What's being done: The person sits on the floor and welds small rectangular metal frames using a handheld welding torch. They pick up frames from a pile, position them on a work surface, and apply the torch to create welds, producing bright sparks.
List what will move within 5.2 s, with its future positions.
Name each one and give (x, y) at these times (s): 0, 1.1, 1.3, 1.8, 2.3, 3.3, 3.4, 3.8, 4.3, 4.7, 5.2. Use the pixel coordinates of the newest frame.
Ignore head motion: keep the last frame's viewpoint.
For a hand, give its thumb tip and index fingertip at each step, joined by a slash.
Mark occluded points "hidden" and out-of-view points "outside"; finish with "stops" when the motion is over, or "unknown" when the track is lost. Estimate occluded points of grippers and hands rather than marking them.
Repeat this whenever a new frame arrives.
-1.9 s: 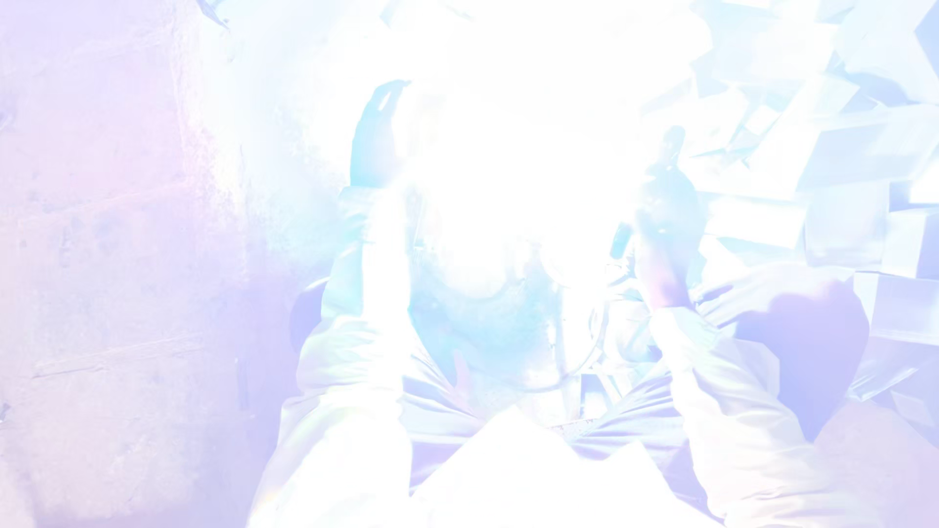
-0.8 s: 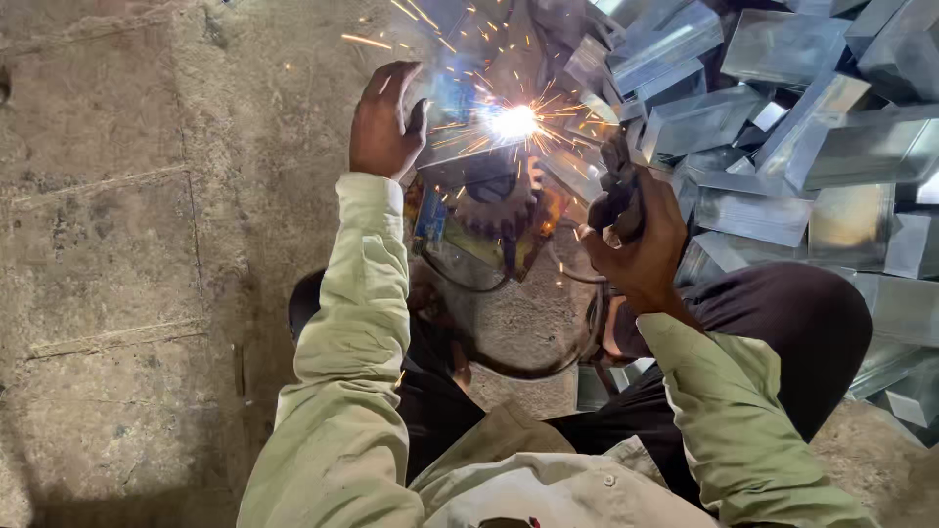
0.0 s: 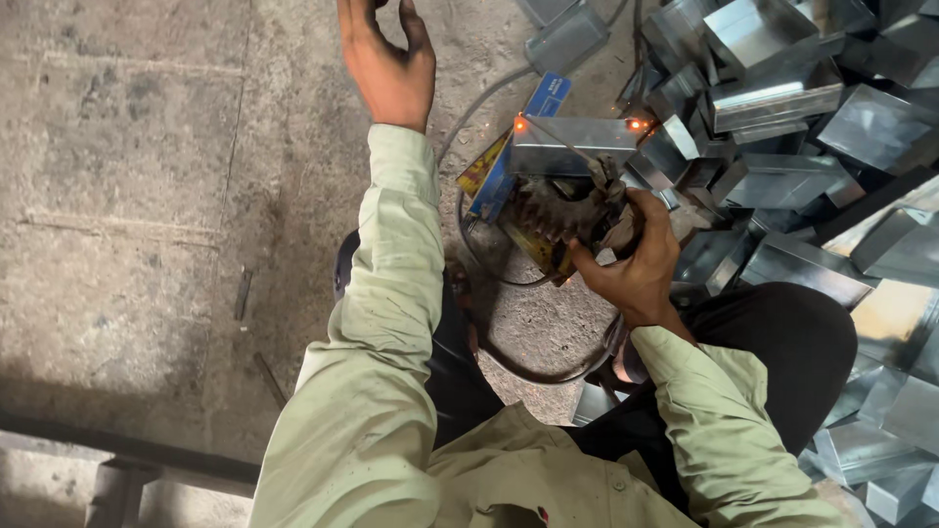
welding electrode holder: (616, 213) (664, 206) (773, 202) (783, 211) (806, 218) (732, 214) (727, 210) (713, 224) stops
rectangular metal frame: (572, 147) (572, 147) (572, 147) (567, 142) (561, 141) (573, 122) (575, 126) (568, 134) stops
left hand: (404, 5)/outside (398, 11)/outside (504, 60)/(492, 23) (551, 161)/(559, 115) (556, 169)/(564, 163) (552, 137)/(555, 132) (552, 140)/(556, 134) (555, 168)/(554, 163) (555, 187)/(562, 170) (557, 184)/(555, 179) (561, 182)/(557, 168)
right hand: (575, 239)/(633, 189) (624, 228)/(698, 188) (704, 219)/(804, 196) (725, 226)/(824, 211) (744, 232)/(843, 218) (683, 240)/(765, 211) (679, 238)/(760, 204) (673, 253)/(742, 213) (671, 257)/(738, 218) (671, 258)/(737, 219) (674, 256)/(731, 214)

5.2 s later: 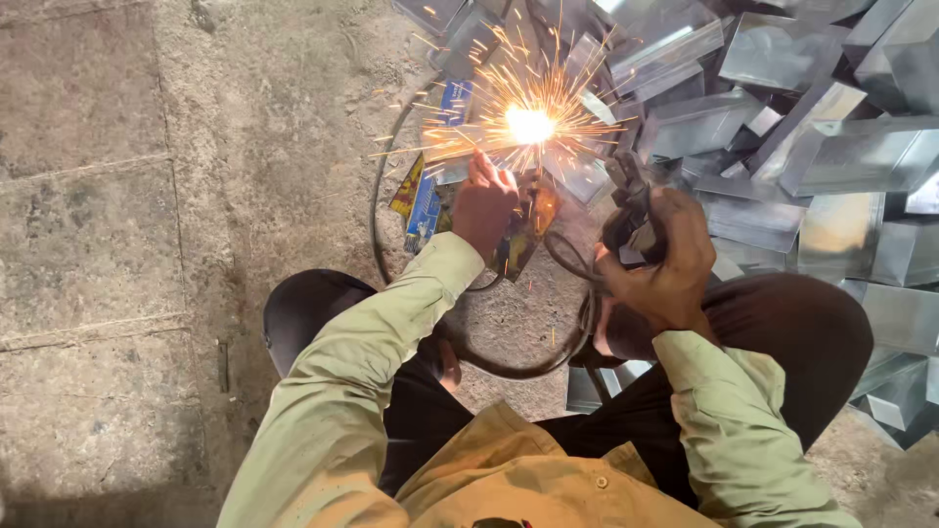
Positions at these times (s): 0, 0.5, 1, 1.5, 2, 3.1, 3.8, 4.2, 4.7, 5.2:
welding electrode holder: (631, 208) (641, 207) (515, 218) (504, 215) (503, 213) (631, 153) (817, 168) (891, 153) (896, 146) (802, 165)
rectangular metal frame: (481, 151) (481, 150) (484, 146) (481, 149) (483, 147) (456, 129) hidden hidden hidden hidden
rectangular metal frame: (584, 119) (584, 119) (584, 119) (584, 119) (584, 119) (584, 119) (584, 119) (584, 119) (606, 115) (537, 103)
left hand: (496, 187)/(488, 175) (493, 188)/(488, 180) (503, 192)/(491, 167) (519, 191)/(500, 160) (530, 203)/(514, 168) (461, 131)/(463, 121) outside (586, 163)/(594, 126) (600, 159)/(605, 148) (517, 138)/(482, 85)
right hand: (604, 245)/(644, 195) (606, 238)/(666, 190) (496, 248)/(523, 195) (493, 248)/(515, 192) (493, 249)/(512, 189) (590, 187)/(664, 145) (799, 172)/(859, 155) (872, 167)/(918, 154) (882, 156)/(921, 148) (780, 170)/(838, 155)

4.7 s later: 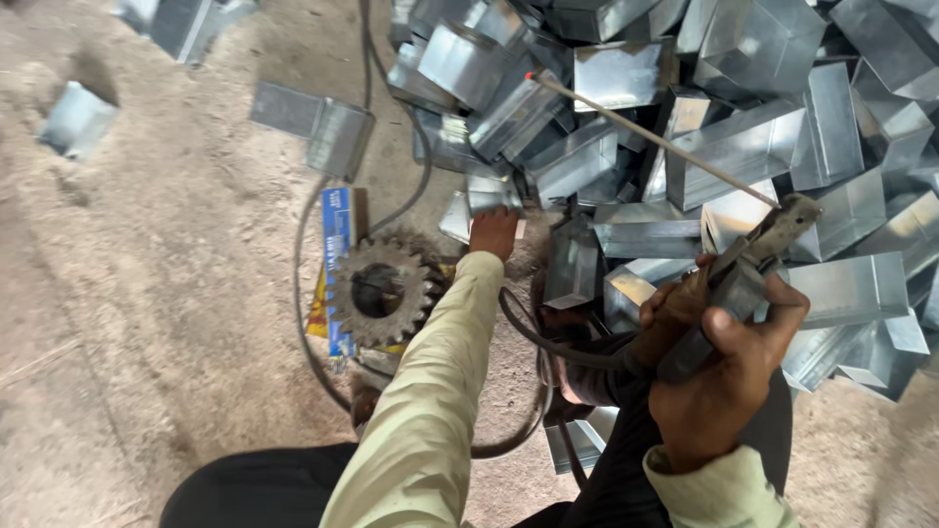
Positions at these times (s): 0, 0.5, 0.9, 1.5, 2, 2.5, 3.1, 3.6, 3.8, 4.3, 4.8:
welding electrode holder: (734, 290) (649, 327) (576, 323) (463, 360) (450, 365) (454, 366) (456, 353) (461, 335) (407, 350) (341, 383) (333, 387)
rectangular metal frame: (493, 198) (379, 291) (312, 324) (329, 319) (324, 325) (313, 343) (304, 343) stops
left hand: (508, 230)/(510, 217) (385, 305)/(331, 263) (300, 337)/(260, 305) (311, 338)/(286, 301) (306, 325)/(274, 278) (270, 312)/(246, 284) (261, 300)/(240, 277) (57, 325)/(4, 319) outside outside outside
right hand: (720, 317)/(762, 279) (626, 344)/(682, 305) (547, 351)/(606, 311) (447, 392)/(476, 335) (440, 394)/(456, 340) (439, 390)/(458, 341) (444, 383)/(450, 336) (437, 367)/(472, 318) (391, 382)/(411, 337) (341, 423)/(338, 369) (338, 424)/(329, 370)

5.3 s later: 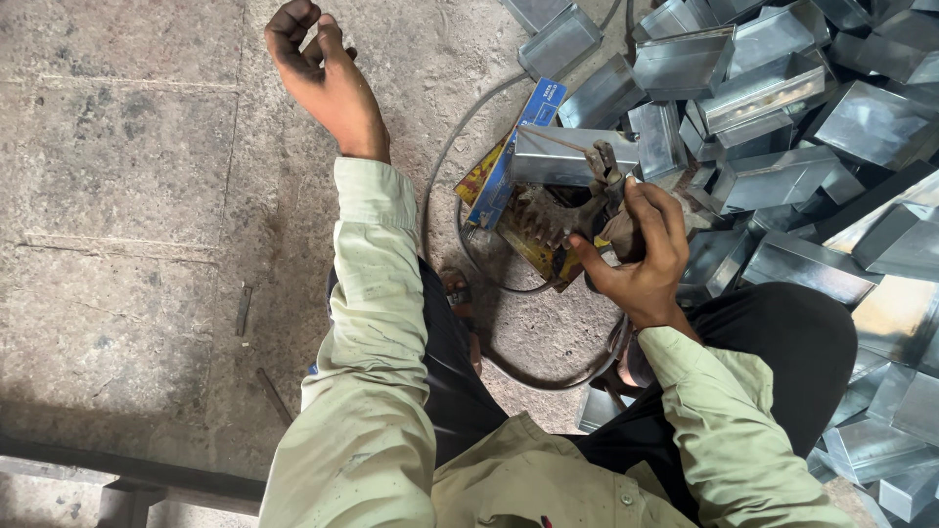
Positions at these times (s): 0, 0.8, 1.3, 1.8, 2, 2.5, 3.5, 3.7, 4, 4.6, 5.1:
welding electrode holder: (609, 202) (610, 207) (675, 202) (816, 217) (856, 236) (874, 255) (749, 251) (733, 251) (734, 246) (743, 249) (748, 253)
rectangular metal frame: (572, 157) (572, 157) (572, 157) (583, 162) (584, 167) (573, 177) (587, 148) (576, 155) stops
left hand: (325, 22)/(304, 9) (327, 18)/(308, 3) (387, 33)/(381, 10) (569, 169)/(583, 134) (569, 183)/(574, 147) (581, 198)/(568, 172) (559, 173)/(575, 150) (547, 203)/(558, 181) (552, 204)/(554, 196) (552, 207)/(551, 203) (560, 206)/(559, 206)
right hand: (575, 236)/(627, 183) (579, 237)/(630, 184) (630, 225)/(708, 183) (767, 228)/(851, 212) (805, 246)/(888, 236) (834, 265)/(907, 259) (710, 276)/(782, 238) (694, 275)/(757, 233) (697, 274)/(761, 235) (706, 273)/(772, 232) (711, 273)/(769, 238)

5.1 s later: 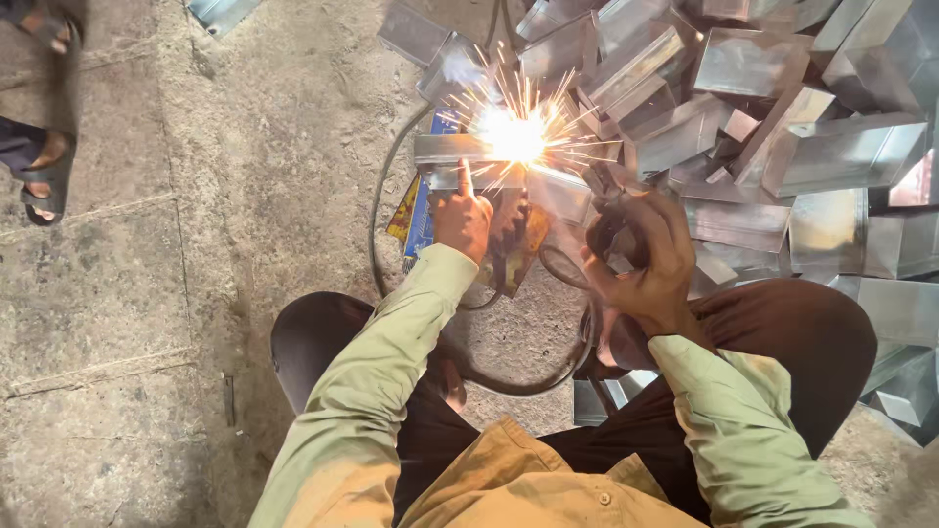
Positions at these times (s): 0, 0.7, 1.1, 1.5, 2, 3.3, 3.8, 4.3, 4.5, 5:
welding electrode holder: (613, 220) (618, 201) (491, 202) (477, 203) (471, 202) (584, 154) (726, 185) (811, 187) (870, 194) (893, 250)
rectangular metal frame: (469, 161) (467, 156) (475, 151) (472, 153) (472, 154) (454, 167) (473, 246) hidden hidden hidden
left hand: (474, 213)/(475, 213) (470, 213)/(465, 204) (504, 196)/(495, 169) (516, 204)/(507, 161) (522, 209)/(514, 164) (465, 173)/(460, 158) (456, 208)/(466, 204) outside (518, 89)/(490, 59) (511, 103)/(497, 97)
right hand: (592, 246)/(622, 202) (583, 231)/(634, 180) (475, 239)/(500, 179) (466, 236)/(483, 175) (459, 232)/(477, 176) (557, 177)/(622, 127) (700, 197)/(770, 173) (811, 183)/(864, 172) (877, 193)/(882, 186) (923, 235)/(896, 219)

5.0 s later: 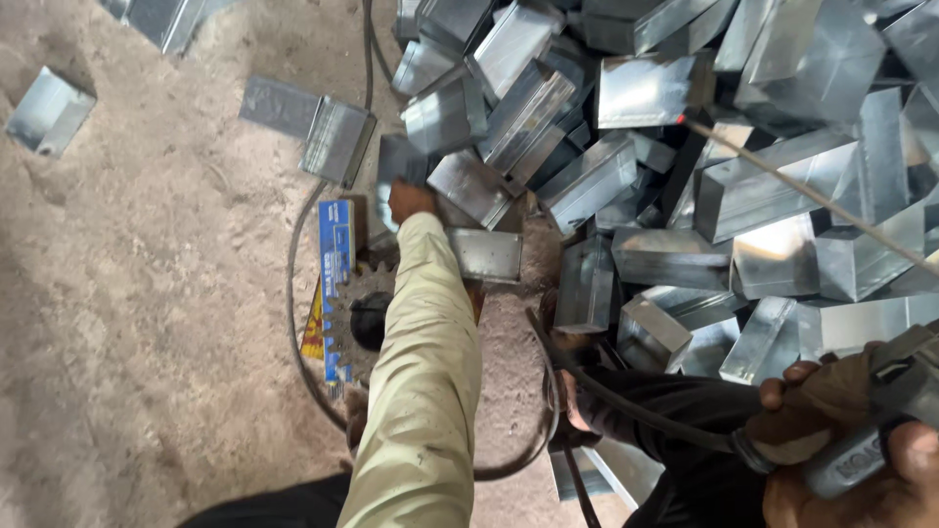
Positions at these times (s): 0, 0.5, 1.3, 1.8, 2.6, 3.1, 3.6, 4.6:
welding electrode holder: (873, 433) (870, 422) (859, 406) (870, 379) (779, 408) (595, 396) (472, 409) (460, 396)
rectangular metal frame: (401, 176) (536, 236) (494, 323) stops
rectangular metal frame: (525, 117) (525, 117) (525, 117) (519, 131) (444, 372) (309, 402) (325, 338) (312, 349)
left hand: (421, 183)/(405, 179) (540, 271)/(536, 250) (511, 155)/(465, 127) (505, 154)/(500, 135) (467, 341)/(434, 295) (369, 330)/(343, 286) (333, 326)/(324, 287) (198, 309)/(163, 284)
right hand: (907, 436)/(862, 368) (893, 433)/(914, 366) (906, 404)/(861, 352) (888, 401)/(905, 348) (772, 413)/(851, 374) (560, 413)/(630, 363) (447, 437)/(486, 381) (442, 420)/(469, 373)

